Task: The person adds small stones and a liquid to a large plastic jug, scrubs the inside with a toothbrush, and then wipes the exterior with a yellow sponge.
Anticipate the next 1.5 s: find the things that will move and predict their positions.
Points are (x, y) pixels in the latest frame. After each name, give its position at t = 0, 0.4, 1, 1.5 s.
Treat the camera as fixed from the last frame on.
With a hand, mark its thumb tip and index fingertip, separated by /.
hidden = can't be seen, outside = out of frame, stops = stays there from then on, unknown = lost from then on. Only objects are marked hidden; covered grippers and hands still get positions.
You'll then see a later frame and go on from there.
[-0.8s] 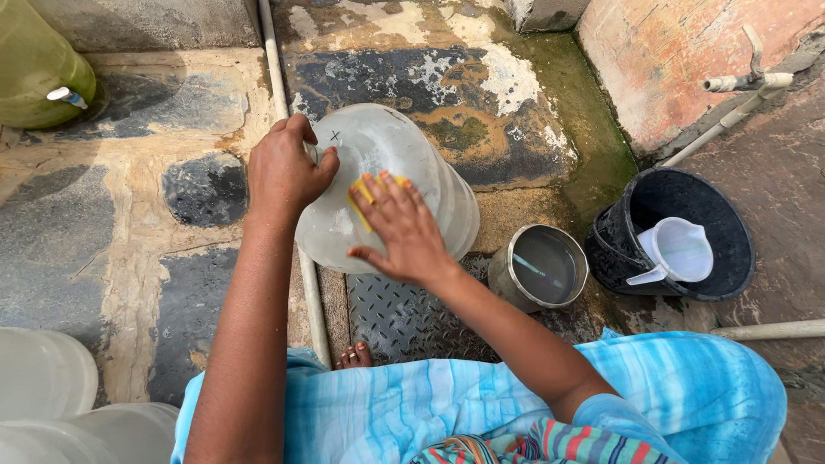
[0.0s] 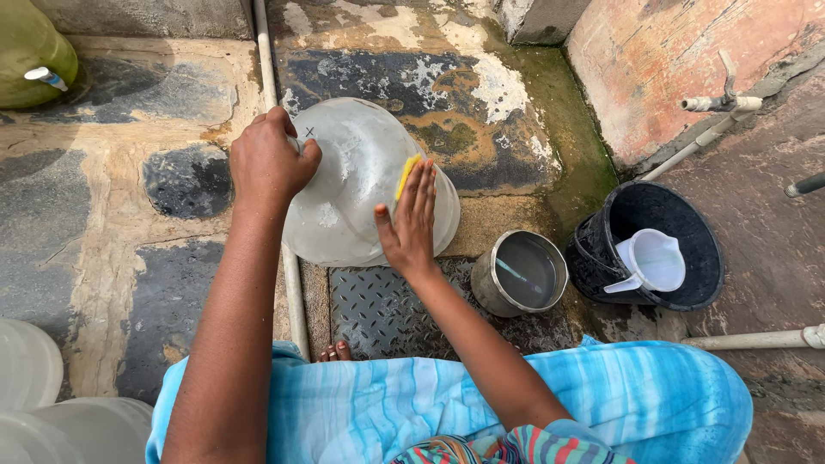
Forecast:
yellow sponge: (411, 178) (414, 163) (409, 234) (418, 226)
left hand: (308, 147)/(287, 138) (317, 150)/(296, 140) (326, 145)/(307, 136) (330, 150)/(310, 138)
right hand: (381, 213)/(422, 168) (389, 193)/(412, 147) (389, 267)/(381, 235) (400, 255)/(420, 212)

